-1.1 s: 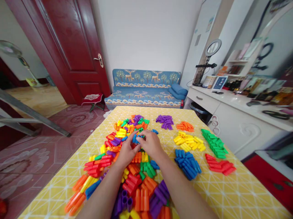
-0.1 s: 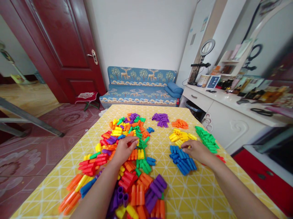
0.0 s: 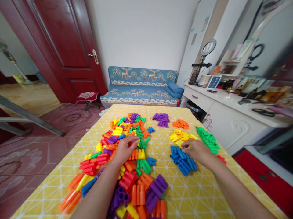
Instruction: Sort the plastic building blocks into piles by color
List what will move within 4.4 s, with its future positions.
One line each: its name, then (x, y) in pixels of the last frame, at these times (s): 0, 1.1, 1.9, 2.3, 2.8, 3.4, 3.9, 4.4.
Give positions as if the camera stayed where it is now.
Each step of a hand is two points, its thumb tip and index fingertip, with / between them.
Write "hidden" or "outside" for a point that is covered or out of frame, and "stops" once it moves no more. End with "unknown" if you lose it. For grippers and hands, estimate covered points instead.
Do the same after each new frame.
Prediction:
green plastic block: (144, 144) (150, 140) (150, 142) (151, 142) (149, 142) (151, 145) (153, 142) (151, 145)
left hand: (138, 141)/(140, 140) (141, 144)/(145, 140) (142, 148)/(145, 142) (142, 147)/(144, 139) (144, 141)/(146, 138) (146, 142)/(145, 143) (144, 142)/(146, 138) (145, 141)/(144, 143)
right hand: (183, 148)/(181, 148) (148, 142)/(148, 137) (147, 144)/(147, 139) (148, 143)/(147, 138) (146, 145)/(144, 136) (145, 145)/(145, 142) (148, 142)/(147, 140) (144, 146)/(144, 142)

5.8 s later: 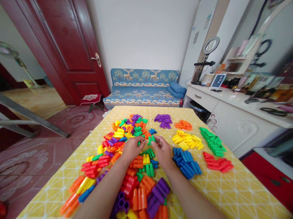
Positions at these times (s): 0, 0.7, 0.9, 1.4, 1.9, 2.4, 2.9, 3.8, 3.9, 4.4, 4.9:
green plastic block: (152, 139) (215, 135) (215, 141) hidden hidden hidden hidden hidden hidden hidden hidden
green plastic block: (139, 143) (139, 144) (140, 144) (139, 144) (138, 142) (141, 143) (145, 143) (150, 145) (151, 143) (164, 133) (197, 131)
left hand: (146, 141)/(146, 142) (145, 142)/(146, 144) (145, 143)/(146, 145) (145, 142)/(146, 144) (144, 140)/(146, 137) (147, 142)/(150, 137) (144, 145)/(149, 136) (144, 146)/(151, 139) (144, 144)/(149, 140) (144, 142)/(147, 142) (144, 143)/(148, 142)
right hand: (152, 142)/(152, 137) (217, 136)/(216, 134) (218, 142)/(216, 139) (197, 137)/(194, 136) (142, 149)/(142, 141) (145, 147)/(146, 140) (148, 146)/(148, 137) (148, 145)/(151, 144) (150, 143)/(152, 142) (163, 134)/(162, 130) (198, 132)/(193, 131)

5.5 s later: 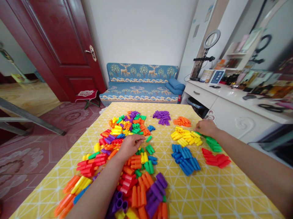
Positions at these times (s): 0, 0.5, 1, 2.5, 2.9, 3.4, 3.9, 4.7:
green plastic block: (150, 150) (150, 150) (146, 146) (146, 148) (144, 148) (146, 145) (148, 142) (144, 146)
green plastic block: hidden hidden hidden hidden hidden (140, 147) (141, 149) (129, 130)
left hand: (143, 141)/(146, 139) (143, 141)/(146, 139) (143, 142)/(148, 142) (145, 159)/(142, 150) (146, 154)/(141, 151) (145, 152)/(140, 148) (145, 143)/(144, 141) (129, 131)/(130, 127)
right hand: (195, 129)/(197, 130) (171, 126)/(168, 126) (146, 148)/(144, 143) (150, 150)/(144, 145) (149, 152)/(142, 145) (146, 149)/(146, 145) (148, 144)/(148, 142) (145, 147)/(144, 142)

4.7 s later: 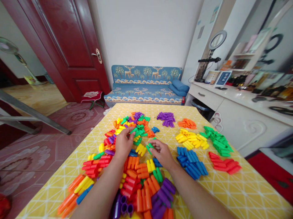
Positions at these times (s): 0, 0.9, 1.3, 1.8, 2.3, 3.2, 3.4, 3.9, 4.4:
green plastic block: (149, 147) (154, 142) (154, 142) (152, 143) stops
green plastic block: (133, 131) (143, 142) (145, 142) (146, 142) (147, 144) (147, 144) (147, 144) (140, 144) (140, 143)
left hand: (134, 132)/(134, 129) (147, 144)/(147, 140) (147, 143)/(151, 142) (151, 146)/(149, 134) (151, 149)/(151, 140) (150, 146)/(150, 142) (150, 147)/(150, 141) (148, 145)/(150, 141) (148, 144)/(149, 140)
right hand: (150, 149)/(148, 144) (154, 143)/(154, 139) (154, 143)/(154, 139) (153, 144)/(152, 140) (151, 144)/(151, 140) (153, 143)/(152, 139) (153, 143)/(152, 139) (151, 144)/(152, 140) (149, 146)/(147, 144)

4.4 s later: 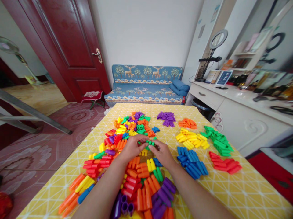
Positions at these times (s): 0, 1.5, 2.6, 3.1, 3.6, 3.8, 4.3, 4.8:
green plastic block: (151, 144) (171, 131) (210, 130) (210, 130) hidden hidden hidden hidden
green plastic block: (140, 143) (144, 142) (146, 143) (147, 143) (149, 144) (150, 145) (177, 131) (204, 126)
right hand: (149, 146)/(147, 144) (173, 132)/(175, 129) (213, 133)/(214, 134) (181, 137)/(179, 136) (149, 147)/(148, 144) (150, 148)/(147, 142) (177, 132)/(179, 129) (207, 127)/(204, 125)

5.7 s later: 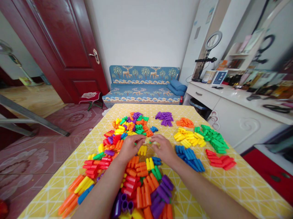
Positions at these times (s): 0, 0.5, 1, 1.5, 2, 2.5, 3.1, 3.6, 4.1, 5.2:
orange plastic block: (150, 133) (147, 138) (146, 140) (144, 139) (142, 140) (175, 112) (179, 118) hidden hidden hidden
left hand: (144, 139)/(146, 139) (134, 139)/(132, 133) (146, 143)/(148, 135) (142, 142)/(147, 136) (139, 140)/(145, 136) (138, 138)/(141, 135) (138, 137)/(141, 135) (138, 137)/(141, 135) (137, 139)/(134, 132) (138, 143)/(144, 135)
right hand: (155, 145)/(149, 142) (146, 142)/(142, 136) (148, 134)/(146, 135) (147, 138)/(147, 138) (142, 145)/(143, 138) (173, 114)/(175, 110) (183, 118)/(177, 116) (180, 119)/(175, 116) (150, 140)/(146, 138) (142, 159)/(140, 147)

